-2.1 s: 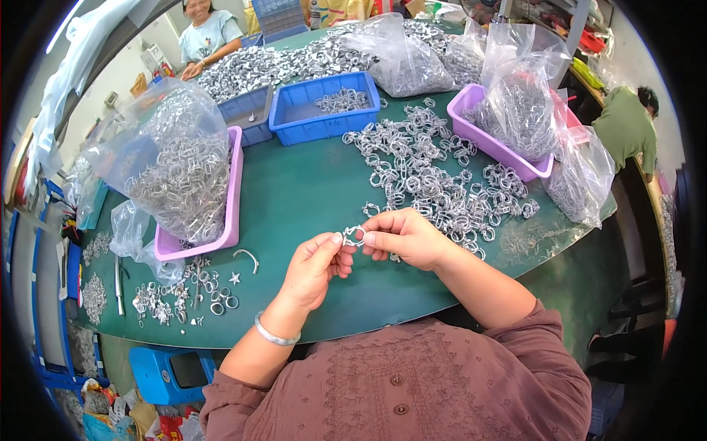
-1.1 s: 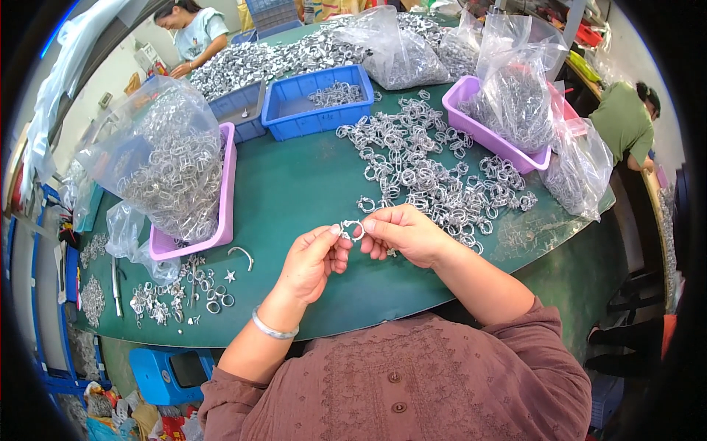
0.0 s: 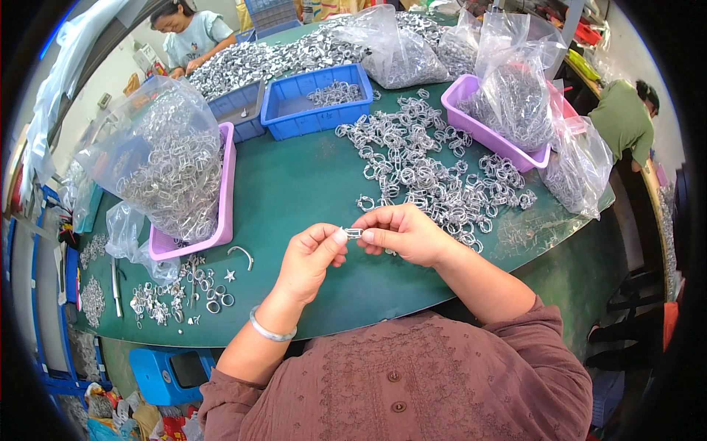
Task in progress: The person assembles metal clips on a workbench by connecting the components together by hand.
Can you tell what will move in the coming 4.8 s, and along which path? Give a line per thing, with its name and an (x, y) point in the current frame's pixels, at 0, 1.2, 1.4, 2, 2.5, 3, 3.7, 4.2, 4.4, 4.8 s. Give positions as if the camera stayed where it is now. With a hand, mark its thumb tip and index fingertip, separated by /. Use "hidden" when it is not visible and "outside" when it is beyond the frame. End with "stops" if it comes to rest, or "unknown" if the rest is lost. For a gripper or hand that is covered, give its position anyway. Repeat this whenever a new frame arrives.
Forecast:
silver ring clip with star: (352, 233) (347, 238) (340, 234) (327, 240) (328, 246) (327, 256) (335, 263) (340, 268) (343, 270) (343, 274)
left hand: (340, 233)/(346, 237) (345, 247)/(346, 225) (340, 245)/(344, 224) (330, 250)/(339, 223) (321, 238)/(337, 220) (336, 267)/(323, 213) (351, 252)/(354, 233) (352, 247)/(355, 245) (347, 243)/(353, 246) (343, 239)/(356, 249)
right hand: (365, 233)/(356, 230) (390, 220)/(380, 204) (403, 230)/(399, 216) (398, 235)/(388, 215) (394, 219)/(387, 208) (399, 225)/(394, 221) (379, 243)/(380, 232) (369, 241)/(359, 229) (370, 242)/(357, 230) (368, 244)/(363, 226)

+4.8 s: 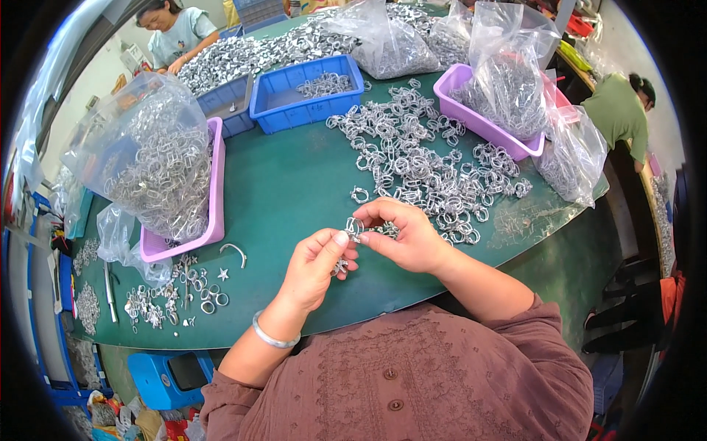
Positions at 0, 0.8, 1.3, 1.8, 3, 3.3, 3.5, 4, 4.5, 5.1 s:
silver ring clip with star: (339, 268) (332, 272) (332, 270) hidden hidden hidden hidden (317, 252) (316, 250) (307, 251)
silver ring clip with star: (353, 228) (348, 236) (348, 237) (354, 236) (350, 235) (345, 233) (343, 233) (317, 220) (315, 220) (307, 238)
left hand: (337, 232)/(352, 242) (326, 234)/(346, 248) (326, 230)/(346, 247) (341, 241)/(346, 240) (344, 246)/(342, 226) (336, 241)/(339, 226) (333, 240)/(338, 226) (303, 227)/(323, 220) (299, 227)/(319, 217) (296, 222)/(316, 218)
right hand: (364, 237)/(358, 218) (369, 237)/(358, 227) (369, 237)/(358, 229) (368, 244)/(361, 224) (372, 242)/(360, 213) (371, 241)/(359, 212) (370, 242)/(357, 214) (378, 208)/(369, 193) (373, 188)/(366, 179) (367, 203)/(366, 189)

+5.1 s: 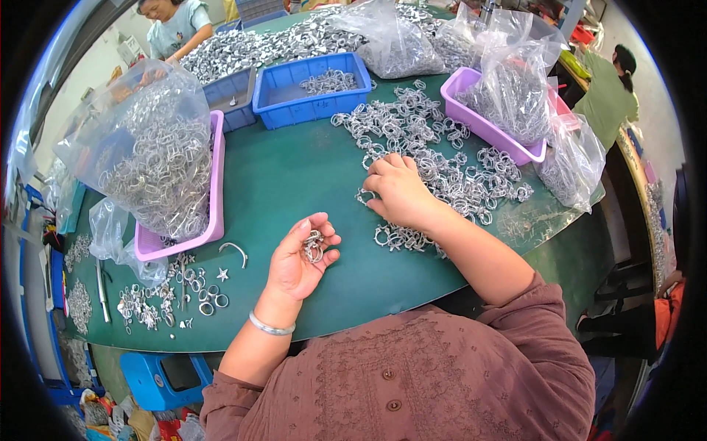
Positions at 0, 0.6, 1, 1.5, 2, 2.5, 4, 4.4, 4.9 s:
silver ring clip with star: (313, 252) hidden hidden hidden hidden (322, 258) hidden hidden (332, 264)
silver ring clip with star: (313, 239) hidden hidden hidden hidden (328, 252) hidden hidden (335, 253)
silver ring clip with star: (365, 195) (346, 232) (344, 232) (347, 232) (347, 238) (349, 239) (348, 230) stops
left hand: (302, 222)/(322, 219) (326, 229)/(337, 233) (327, 232)/(337, 234) (330, 235)/(339, 229) (347, 251)/(344, 224) (349, 253)/(330, 210) (337, 242)/(341, 227) (329, 235)/(340, 227) (331, 231)/(349, 229)
right hand: (373, 204)/(371, 189) (360, 242)/(351, 226) (359, 240)/(356, 226) (361, 232)/(356, 227) (364, 243)/(360, 233) (364, 244)/(357, 227) (370, 234)/(363, 210) (372, 232)/(363, 210) (383, 236)/(373, 217)

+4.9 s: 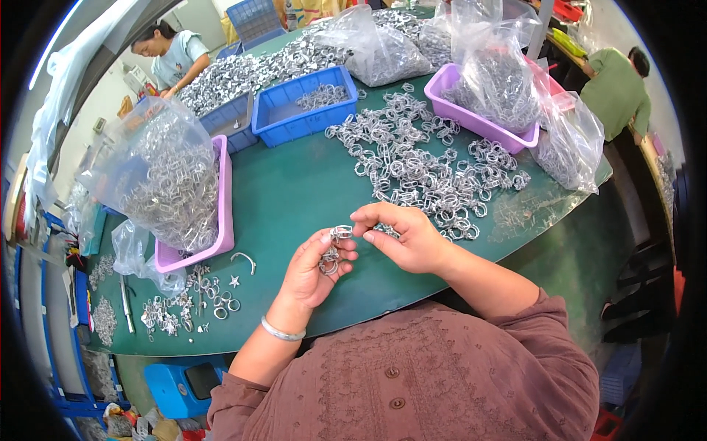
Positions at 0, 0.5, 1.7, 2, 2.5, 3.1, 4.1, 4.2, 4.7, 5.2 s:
silver ring clip with star: (328, 265) (341, 267) (349, 275) (348, 272) (351, 274) hidden hidden hidden hidden hidden
silver ring clip with star: (330, 255) (343, 256) (348, 259) (346, 254) (350, 259) hidden hidden hidden hidden hidden
silver ring clip with star: (341, 233) (357, 232) (363, 234) (363, 234) (365, 251) hidden hidden hidden hidden hidden
silver ring clip with star: hidden hidden hidden hidden hidden hidden (380, 233) (380, 233) (364, 235) (379, 237)
left hand: (324, 234)/(342, 232) (338, 235)/(353, 236) (340, 229)/(359, 247) (341, 228)/(359, 246) (347, 231)/(375, 241) (207, 110)/(209, 94) (313, 223)/(311, 204) (346, 243)/(344, 219) (368, 246)/(362, 227) (385, 251)/(376, 219)
right hand: (370, 235)/(357, 218) (382, 235)/(372, 216) (381, 233)/(374, 225) (382, 236)/(377, 228) (382, 248)/(381, 243) (398, 308)/(391, 288) (464, 260)/(452, 253) (445, 227)/(439, 214) (413, 239)/(409, 226) (382, 258)/(382, 233)

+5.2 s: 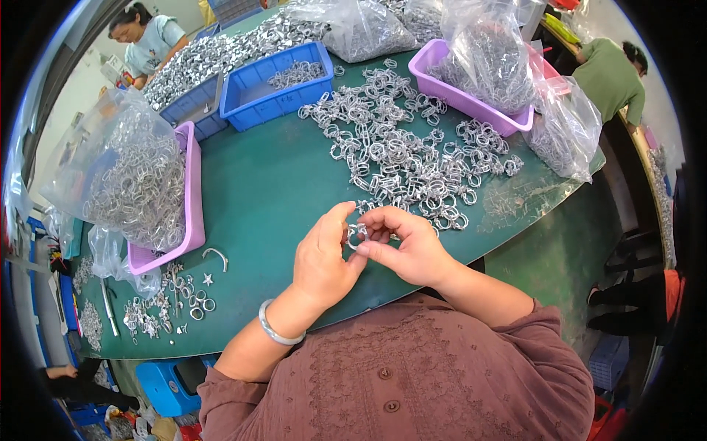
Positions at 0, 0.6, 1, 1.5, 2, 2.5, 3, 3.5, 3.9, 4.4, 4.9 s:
silver ring clip with star: (356, 235) (360, 237) (357, 237) (376, 238) hidden hidden hidden hidden hidden hidden hidden
silver ring clip with star: hidden hidden hidden hidden hidden hidden hidden (346, 225) (350, 233) (354, 242) (352, 241)
left hand: (365, 244)/(353, 211) (361, 249)/(358, 220) (361, 254)/(353, 224) (361, 257)/(349, 217) (341, 243)/(337, 220) (341, 240)/(339, 225) (342, 244)/(341, 227) (348, 239)/(346, 206) (353, 248)/(356, 222) (356, 255)/(346, 222) (355, 259)/(330, 208)
right hand: (362, 253)/(361, 225) (376, 240)/(365, 224) (374, 240)/(363, 222) (380, 233)/(371, 221) (587, 100)/(592, 92) (455, 173)/(455, 161) (397, 187)/(392, 180) (359, 228)/(355, 231) (366, 230)/(352, 215) (365, 239)/(358, 232) (368, 245)/(365, 228)

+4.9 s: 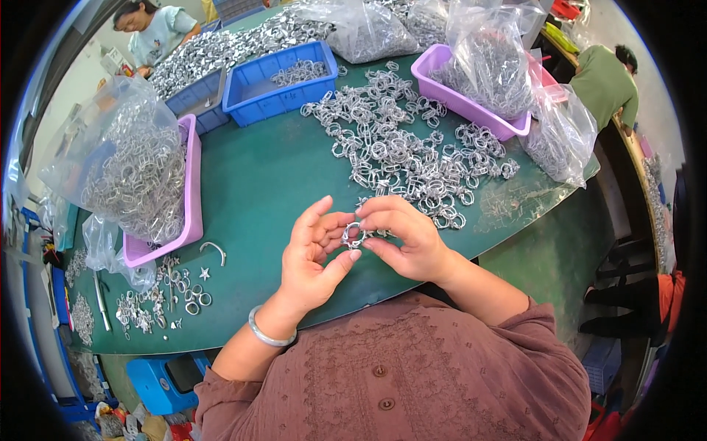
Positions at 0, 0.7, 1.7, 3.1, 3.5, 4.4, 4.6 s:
silver ring clip with star: (353, 235) (355, 228) (358, 230) (356, 236) (357, 239) (324, 235) (319, 254)
left hand: (356, 254)/(332, 202) (348, 247)/(343, 222) (350, 249)/(347, 221) (352, 252)/(335, 205) (352, 253)/(341, 210) (310, 228)/(323, 209) (324, 229)/(331, 221)
right hand: (369, 240)/(367, 222) (370, 240)/(367, 220) (374, 232)/(365, 217) (373, 241)/(363, 211) (374, 242)/(366, 212) (373, 228)/(370, 214) (369, 220)/(369, 212)

